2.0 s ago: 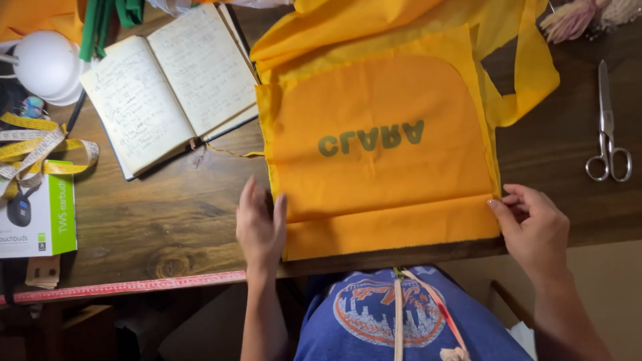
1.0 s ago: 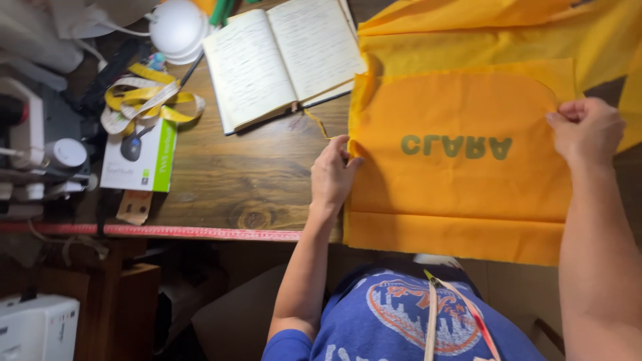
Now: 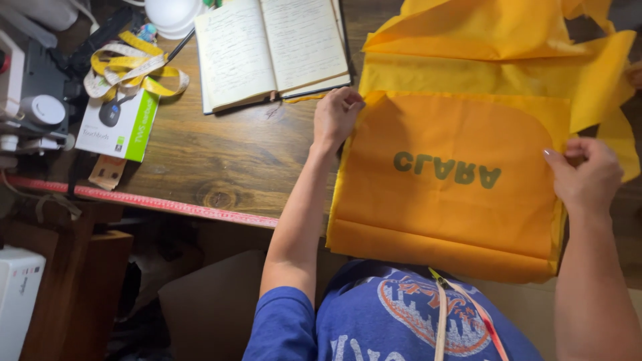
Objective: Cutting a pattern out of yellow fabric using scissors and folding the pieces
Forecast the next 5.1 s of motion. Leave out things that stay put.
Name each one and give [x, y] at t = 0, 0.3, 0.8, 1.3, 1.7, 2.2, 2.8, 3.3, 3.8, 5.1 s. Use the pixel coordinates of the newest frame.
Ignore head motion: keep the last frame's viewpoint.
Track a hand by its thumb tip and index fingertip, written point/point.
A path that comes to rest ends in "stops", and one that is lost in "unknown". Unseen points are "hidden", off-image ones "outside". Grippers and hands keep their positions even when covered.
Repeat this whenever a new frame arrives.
orange fabric piece printed CLARA: [446, 186] [444, 185] [425, 221] [247, 121] [241, 101] stops
large folded yellow fabric: [466, 82] [478, 85] [470, 125] [455, 145] [457, 149] [459, 145] [459, 142] [471, 133] [469, 137] [456, 143]
left hand: [361, 105]/[359, 101] [360, 100]/[357, 99] [420, 220]/[447, 204] [218, 59]/[210, 46] [361, 111]/[348, 94] [371, 107]/[364, 104] [361, 92]/[355, 91] [366, 90]/[364, 93] [423, 152]/[427, 129] [387, 176]/[362, 139]
right hand: [550, 149]/[570, 145] [534, 143]/[548, 142] [510, 296]/[505, 296] [521, 201]/[534, 192] [543, 129]/[563, 107] [543, 122]/[553, 122] [551, 117]/[563, 111] [591, 86]/[610, 78] [568, 93]/[593, 94] [515, 129]/[562, 103]

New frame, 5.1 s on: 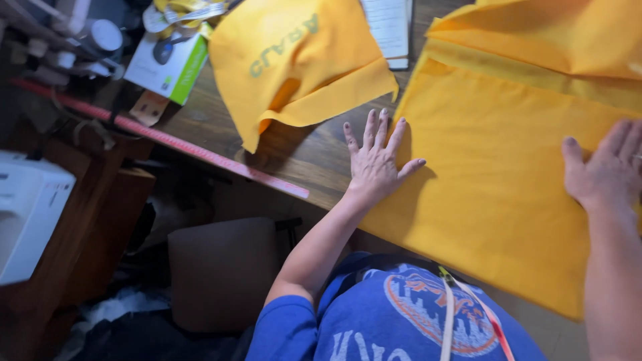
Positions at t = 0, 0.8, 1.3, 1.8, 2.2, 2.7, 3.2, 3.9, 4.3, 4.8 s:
orange fabric piece printed CLARA: [293, 58] [278, 50] outside [570, 99] [485, 172] [484, 176] [486, 178] [500, 149] [494, 142] [495, 140]
large folded yellow fabric: [507, 140] [491, 152] [491, 152] [491, 152] [491, 152] [491, 152] [600, 211] [627, 158] [610, 169] [610, 169]
left hand: [423, 162]/[405, 121] [236, 122]/[232, 98] outside [414, 67]/[437, 55] [357, 199]/[380, 200] [349, 214]/[376, 211] [369, 211]/[380, 214] [456, 145]/[458, 102] [404, 211]/[423, 192] [398, 197]/[407, 186]
right hand: [570, 142]/[629, 125] [332, 98]/[318, 85] unknown

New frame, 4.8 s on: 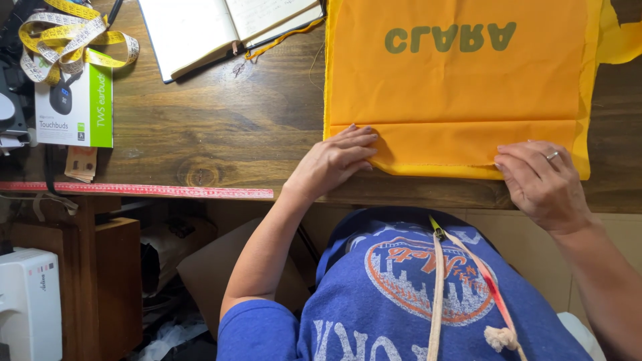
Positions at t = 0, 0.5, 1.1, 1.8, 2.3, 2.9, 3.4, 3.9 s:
orange fabric piece printed CLARA: [453, 65] [458, 65] [455, 73] [450, 87] [439, 77] [443, 75] [447, 73] [453, 82]
left hand: [371, 165]/[376, 150] [354, 151]/[355, 150] [344, 151]/[354, 152] [334, 170]/[344, 170] [451, 152]/[442, 110] [387, 127]/[392, 91] [421, 153]/[440, 132] [432, 168]/[451, 137]
right hand: [499, 160]/[499, 156] [543, 148]/[525, 148] [547, 151]/[535, 145] [542, 174]/[518, 175] [460, 137]/[468, 100] [435, 140]/[443, 98] [433, 194]/[455, 135] [428, 121]/[441, 64]

